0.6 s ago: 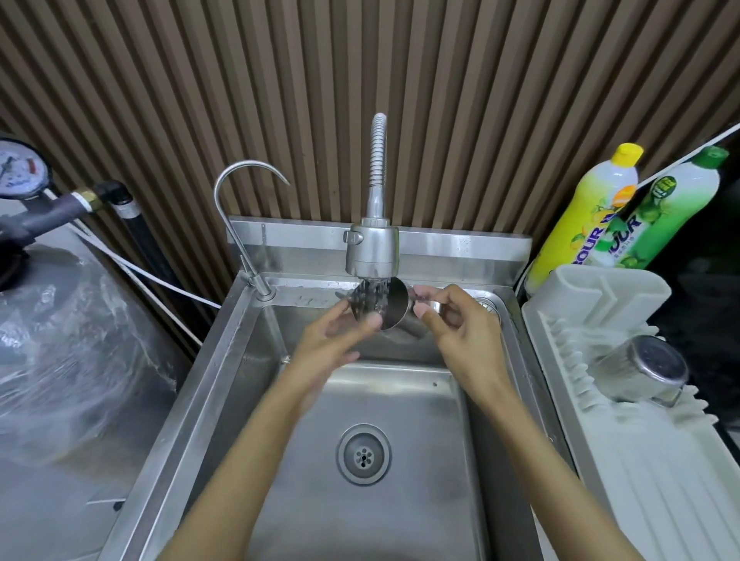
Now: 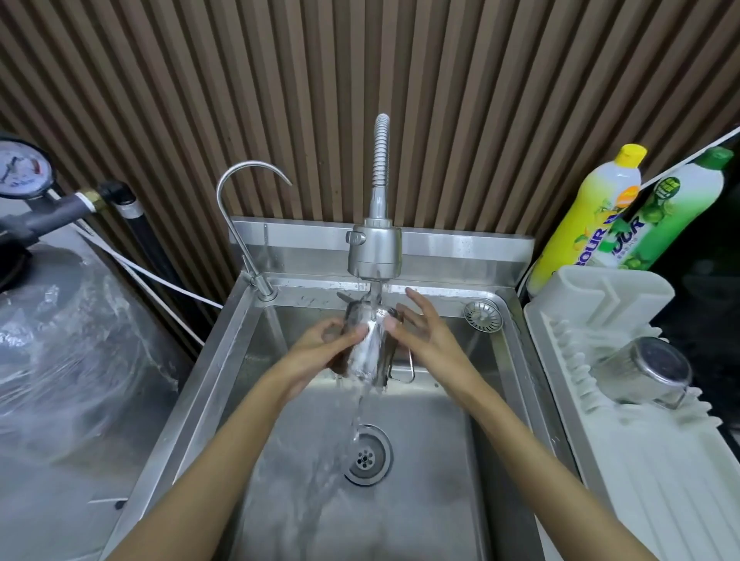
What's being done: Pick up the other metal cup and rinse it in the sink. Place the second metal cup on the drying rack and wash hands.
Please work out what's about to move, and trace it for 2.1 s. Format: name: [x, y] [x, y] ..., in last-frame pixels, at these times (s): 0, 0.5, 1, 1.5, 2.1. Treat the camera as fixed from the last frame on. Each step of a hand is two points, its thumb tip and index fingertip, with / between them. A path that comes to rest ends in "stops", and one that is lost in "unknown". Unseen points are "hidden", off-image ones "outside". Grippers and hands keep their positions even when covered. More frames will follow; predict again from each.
stainless steel cup with handle: [369, 344] [466, 370] [719, 426] [705, 430] [692, 435]
left hand: [375, 332]/[363, 329] [474, 395]/[452, 343] [707, 461]/[682, 394] [688, 458]/[661, 411] [495, 351]/[497, 338]
right hand: [379, 326]/[396, 290] [458, 367]/[461, 325] [712, 443]/[707, 387] [688, 454]/[698, 404] [559, 324]/[548, 307]

